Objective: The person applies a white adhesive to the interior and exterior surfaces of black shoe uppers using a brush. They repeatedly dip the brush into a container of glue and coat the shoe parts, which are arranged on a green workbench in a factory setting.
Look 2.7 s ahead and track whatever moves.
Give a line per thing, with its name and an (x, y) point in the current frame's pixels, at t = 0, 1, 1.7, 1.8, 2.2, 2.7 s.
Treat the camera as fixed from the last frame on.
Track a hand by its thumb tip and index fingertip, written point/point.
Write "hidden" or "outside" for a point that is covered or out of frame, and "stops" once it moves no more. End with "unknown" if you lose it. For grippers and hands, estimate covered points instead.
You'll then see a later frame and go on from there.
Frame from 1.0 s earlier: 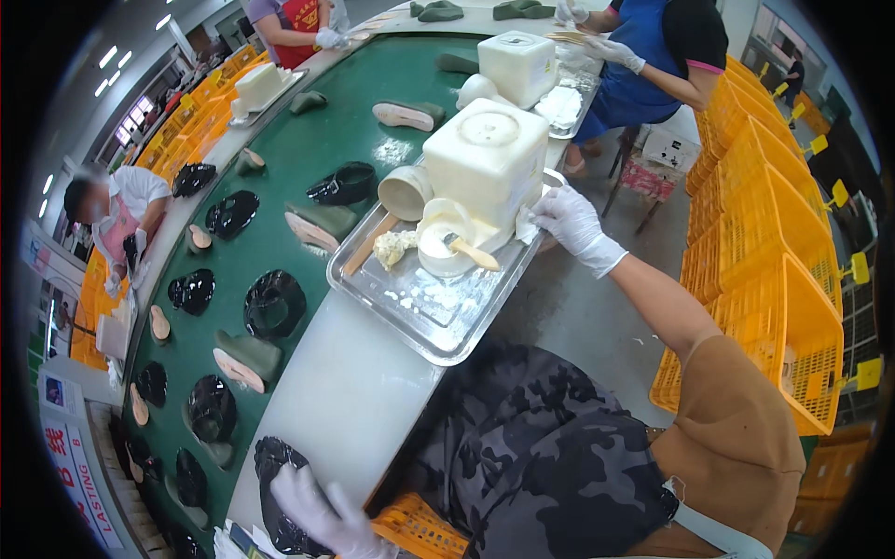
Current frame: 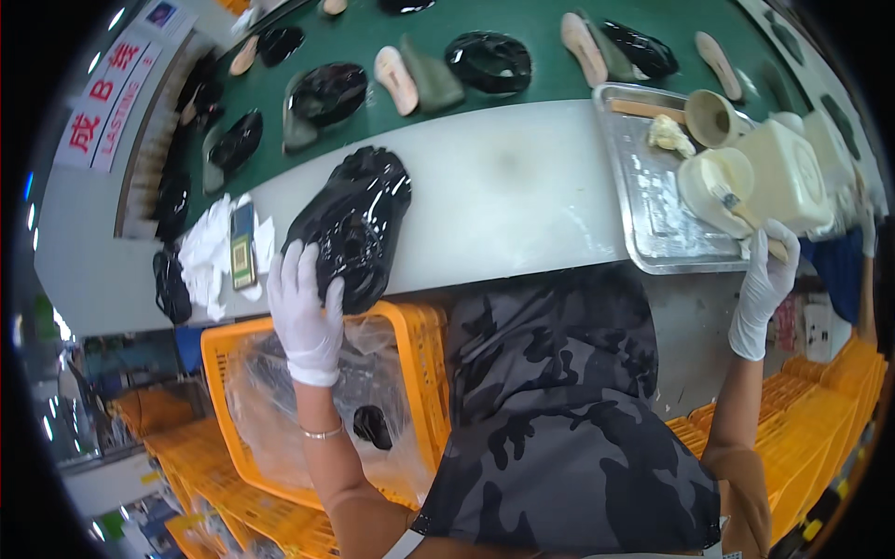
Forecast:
wooden-handled glue brush: (751, 224) (730, 190) (761, 204) (761, 200) (734, 224) (748, 209)
glossy black shoe upper with mesh lining: (352, 226) (352, 231) (516, 187) (545, 210) (653, 275) (660, 275)
left hand: (333, 283)/(314, 247) (297, 292)/(313, 254) (493, 224)/(473, 176) (521, 218)/(506, 186) (624, 258)/(637, 246) (626, 272)/(650, 250)
right hand: (759, 233)/(767, 225) (734, 202)/(736, 182) (782, 207)/(778, 192) (782, 203)/(777, 188) (760, 183)/(759, 166) (758, 182)/(761, 173)

